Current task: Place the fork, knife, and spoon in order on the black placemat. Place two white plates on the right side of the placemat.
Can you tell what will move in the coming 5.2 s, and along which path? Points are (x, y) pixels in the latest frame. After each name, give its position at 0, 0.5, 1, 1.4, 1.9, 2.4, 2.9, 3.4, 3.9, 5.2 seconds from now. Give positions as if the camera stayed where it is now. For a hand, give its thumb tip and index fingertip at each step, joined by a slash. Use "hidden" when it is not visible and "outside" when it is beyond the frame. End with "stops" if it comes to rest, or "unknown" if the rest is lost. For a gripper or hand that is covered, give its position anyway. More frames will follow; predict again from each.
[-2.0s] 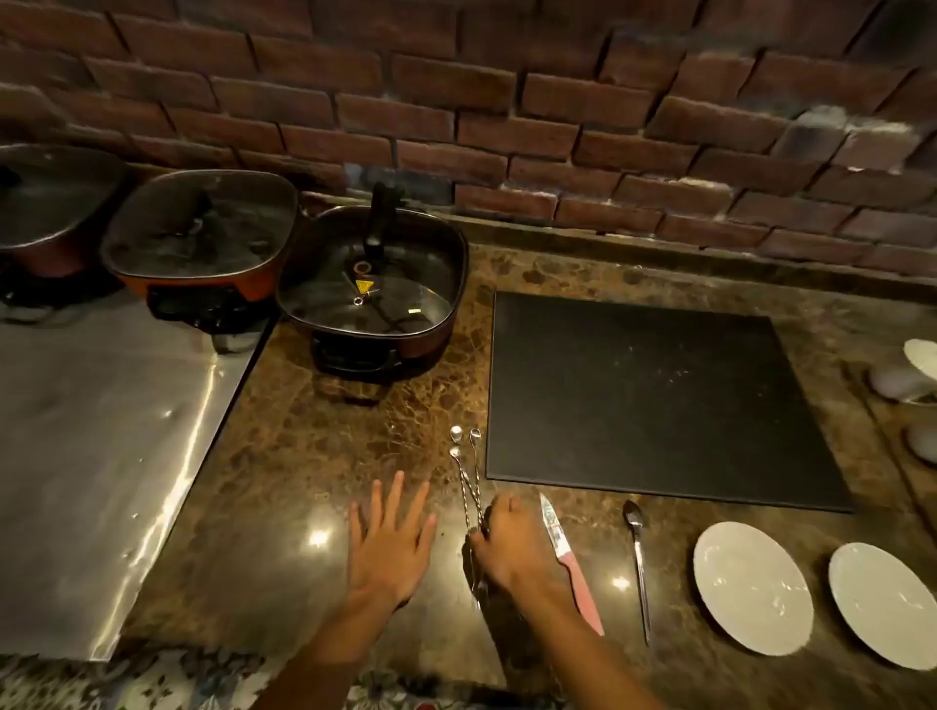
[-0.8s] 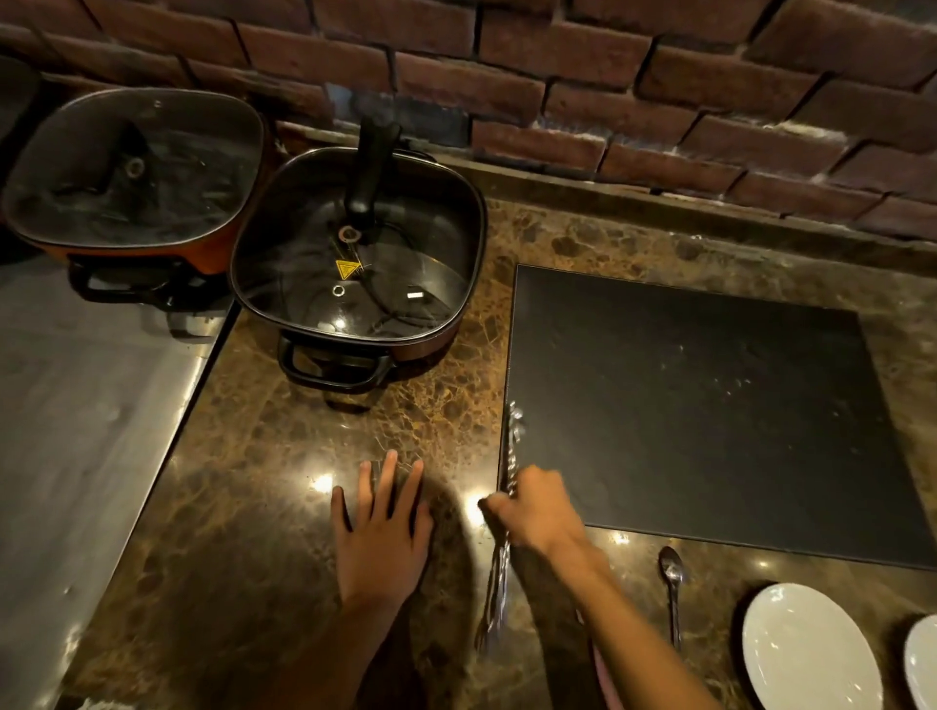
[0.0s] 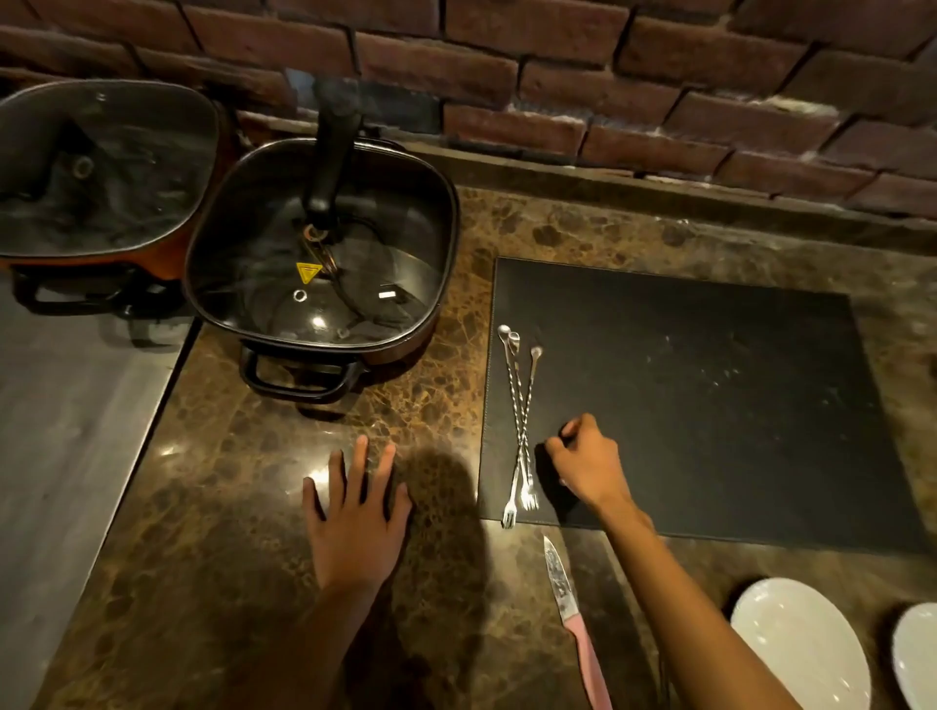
pink-handled knife: (575, 622) (578, 632) (616, 545) (596, 417) stops
metal spoon: (661, 629) (661, 629) (661, 629) (661, 629) (661, 629) (664, 628) (658, 611) (665, 488) (658, 415) (660, 421)
left hand: (396, 489)/(384, 449) (395, 489)/(380, 445) (444, 502)/(434, 460) (441, 500)/(436, 455) (435, 498)/(431, 455) (431, 493)/(428, 449) (430, 495)/(429, 451) (432, 498)/(430, 453) (434, 497)/(430, 453) (501, 576)/(450, 524)
right hand: (552, 442)/(565, 441) (572, 635)/(585, 625) (605, 560)/(625, 576) (587, 427)/(604, 437) (615, 457)/(631, 469) (659, 613)/(660, 617) (647, 604)/(659, 624) (656, 479)/(663, 496) (659, 401)/(657, 417) (815, 622)/(832, 612)

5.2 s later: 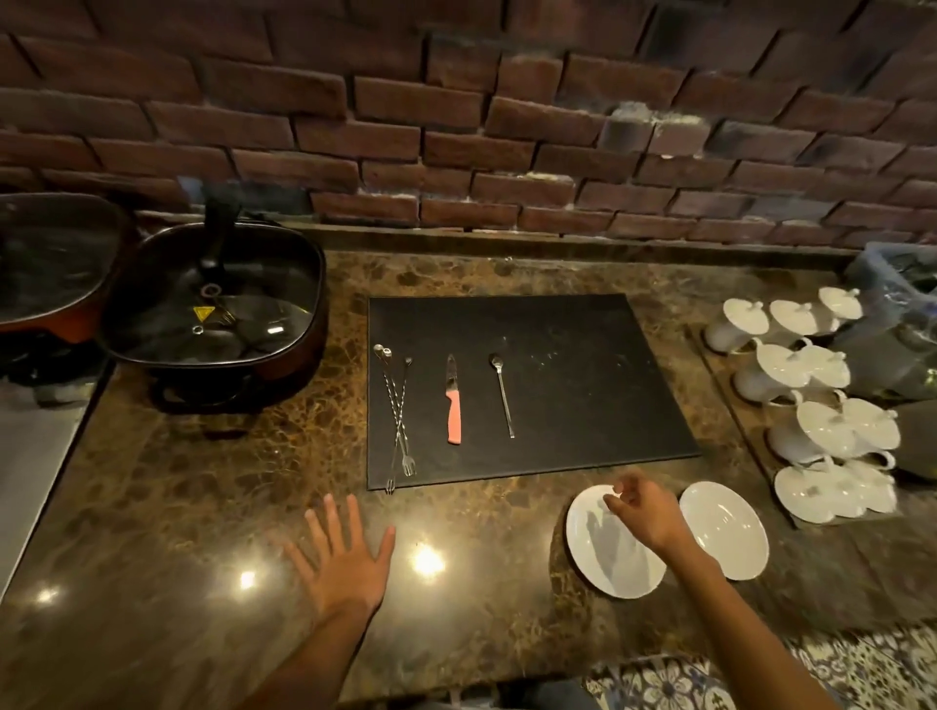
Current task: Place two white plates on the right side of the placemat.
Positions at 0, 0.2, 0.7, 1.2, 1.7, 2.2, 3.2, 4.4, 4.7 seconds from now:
small white plate: (615, 542) (615, 542) (613, 544) (614, 495) (598, 365) (598, 354) stops
small white plate: (723, 530) (723, 530) (723, 530) (723, 530) (723, 530) (723, 530) (652, 487) (616, 428) (620, 428)
left hand: (386, 526)/(342, 497) (409, 529)/(360, 506) (523, 528)/(466, 512) (561, 513)/(496, 500) (566, 487)/(501, 488) (562, 489)/(498, 491) (570, 506)/(514, 486) (565, 519)/(520, 487) (556, 557)/(505, 516)
right hand: (603, 498)/(614, 490) (616, 489)/(623, 482) (620, 493)/(612, 494) (635, 459)/(631, 466) (637, 381)/(632, 379) (628, 373)/(627, 381) (676, 452)/(673, 458) (671, 415)/(662, 409) (649, 441)/(639, 431)

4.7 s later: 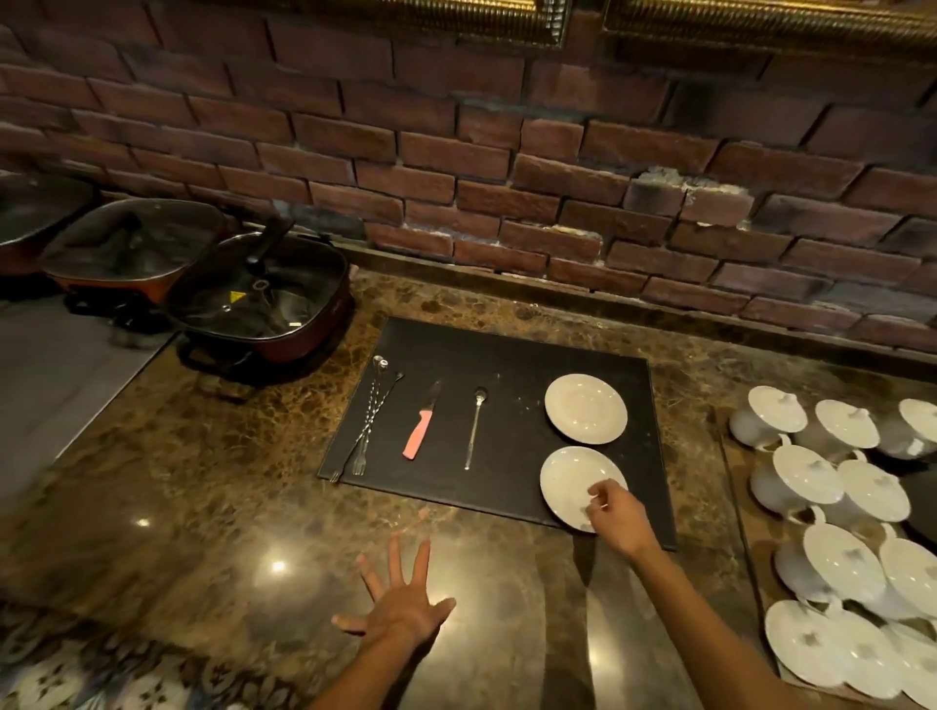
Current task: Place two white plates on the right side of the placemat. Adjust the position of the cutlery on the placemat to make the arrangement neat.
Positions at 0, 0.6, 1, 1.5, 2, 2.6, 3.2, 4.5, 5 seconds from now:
long twisted metal fork: (367, 427) (367, 427) (367, 427) (367, 427) (366, 427) (386, 416) (396, 418) (392, 411) (392, 411)
left hand: (459, 595)/(427, 538) (297, 532)/(289, 486) (294, 493)/(291, 454) (322, 436)/(315, 404) (329, 417)/(330, 393) stops
right hand: (597, 506)/(593, 494) (439, 527)/(432, 522) (393, 481)/(387, 478) (380, 423)/(379, 421) (369, 407)/(377, 414) (387, 403)/(390, 408) (395, 404)/(405, 403) (377, 403)/(386, 401) (356, 404)/(365, 401)

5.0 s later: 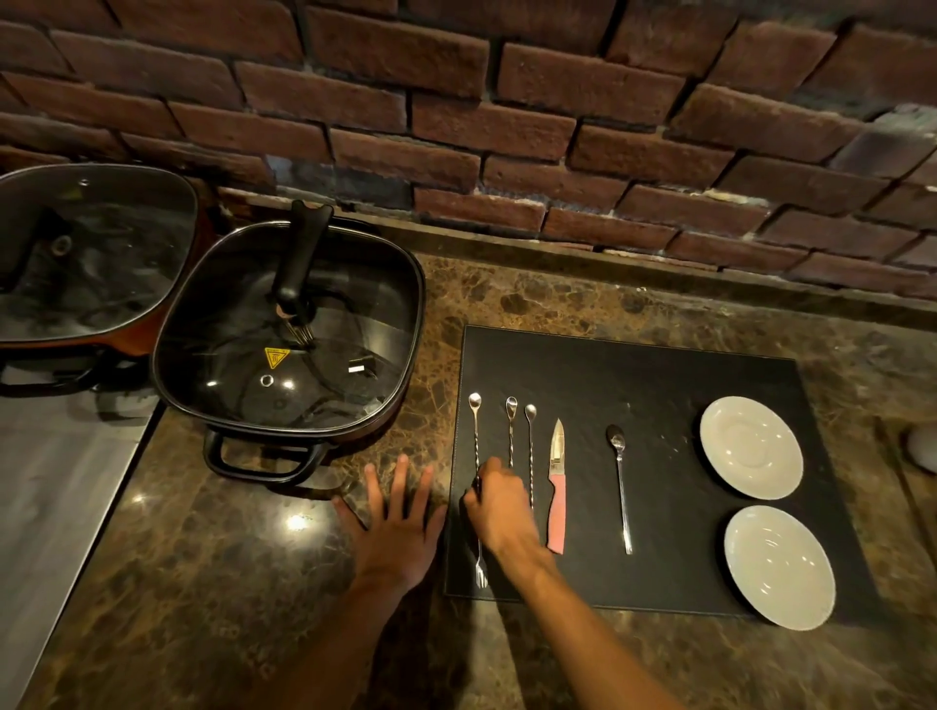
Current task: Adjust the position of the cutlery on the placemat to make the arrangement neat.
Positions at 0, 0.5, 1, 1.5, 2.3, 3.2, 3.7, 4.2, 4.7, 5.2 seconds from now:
pink-handled knife: (558, 483) (558, 483) (558, 483) (558, 483) (558, 483) (558, 483) (558, 483) (569, 478) (594, 483) (596, 483)
right hand: (476, 488)/(482, 477) (473, 484)/(469, 489) (478, 495)/(466, 492) (512, 496)/(513, 478) (510, 503)/(510, 488) (552, 489)/(552, 479) (551, 498)/(553, 481) (566, 490)/(578, 481) (590, 495)/(601, 495) (589, 500)/(593, 499)

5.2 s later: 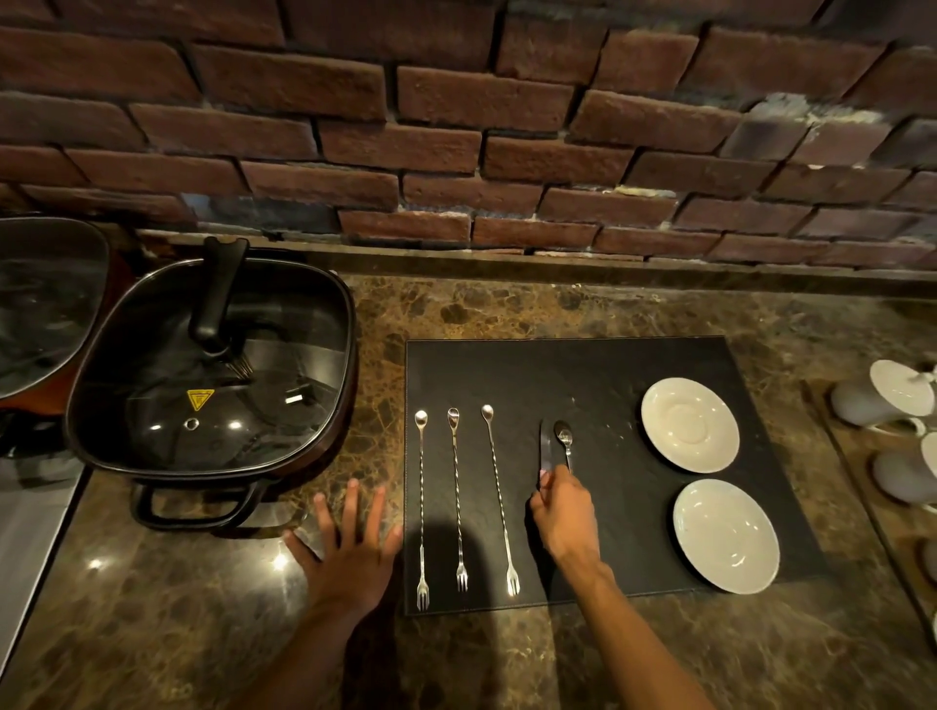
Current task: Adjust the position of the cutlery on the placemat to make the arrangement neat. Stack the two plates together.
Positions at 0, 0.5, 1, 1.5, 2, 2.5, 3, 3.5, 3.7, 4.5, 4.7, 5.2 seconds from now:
metal spoon: (568, 466) (568, 466) (568, 466) (575, 482) (593, 471) (594, 472) (596, 480) (589, 470) stops
small white plate: (726, 536) (726, 536) (726, 536) (726, 536) (726, 536) (726, 536) (726, 536) (726, 536) (726, 536) (727, 538) (720, 536) (712, 454)
left hand: (394, 525)/(375, 484) (394, 526)/(373, 483) (393, 526)/(376, 485) (394, 527)/(375, 485) (393, 527)/(375, 486) (395, 527)/(376, 486) (396, 538)/(373, 492) (443, 547)/(440, 539) (542, 556)/(546, 556) (705, 544)/(665, 520) (691, 544)/(685, 528) (671, 452)/(672, 446)
right hand: (540, 498)/(544, 497) (536, 501)/(543, 497) (532, 497)/(542, 493) (577, 496)/(581, 500) (592, 487)/(598, 491) (595, 494)/(602, 495) (598, 515)/(606, 521) (668, 577)/(666, 565) (727, 585)/(732, 571) (775, 531)/(774, 520) (764, 525)/(758, 524) (762, 447)/(757, 449)

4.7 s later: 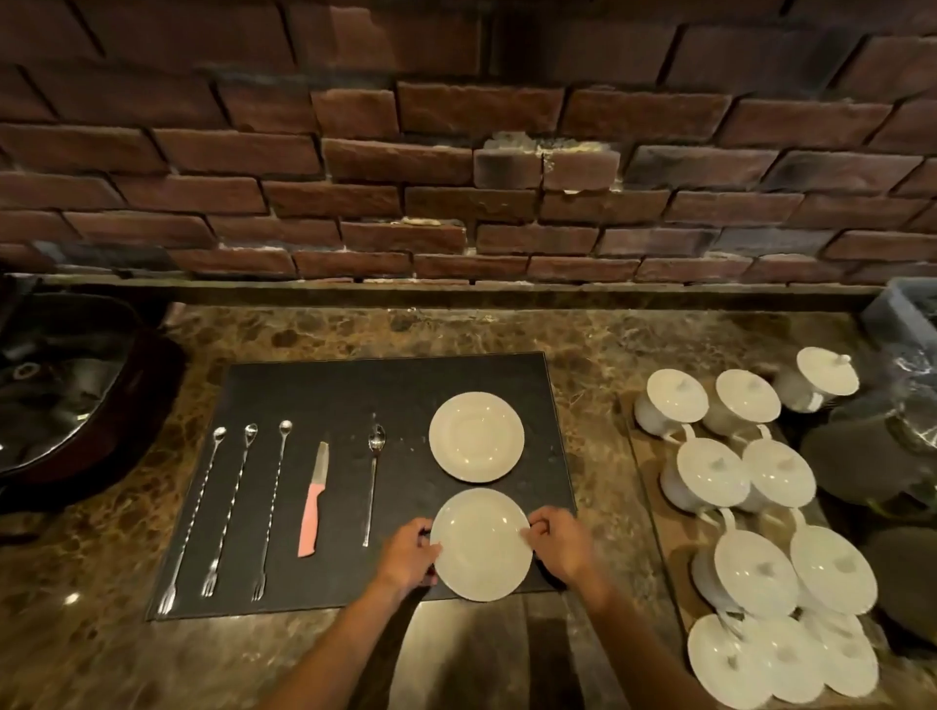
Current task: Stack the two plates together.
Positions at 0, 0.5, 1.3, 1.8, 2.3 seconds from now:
small white plate: (476, 436) (476, 436) (478, 442) (483, 488) (478, 497)
small white plate: (480, 545) (484, 464) (478, 436) (481, 482) (477, 493)
left hand: (438, 551)/(439, 535) (441, 462)/(445, 456) (439, 435)/(437, 440) (439, 485)/(440, 489) (437, 495)/(436, 500)
right hand: (524, 533)/(522, 533) (527, 456)/(520, 458) (518, 430)/(516, 432) (525, 479)/(518, 478) (521, 487)/(517, 486)

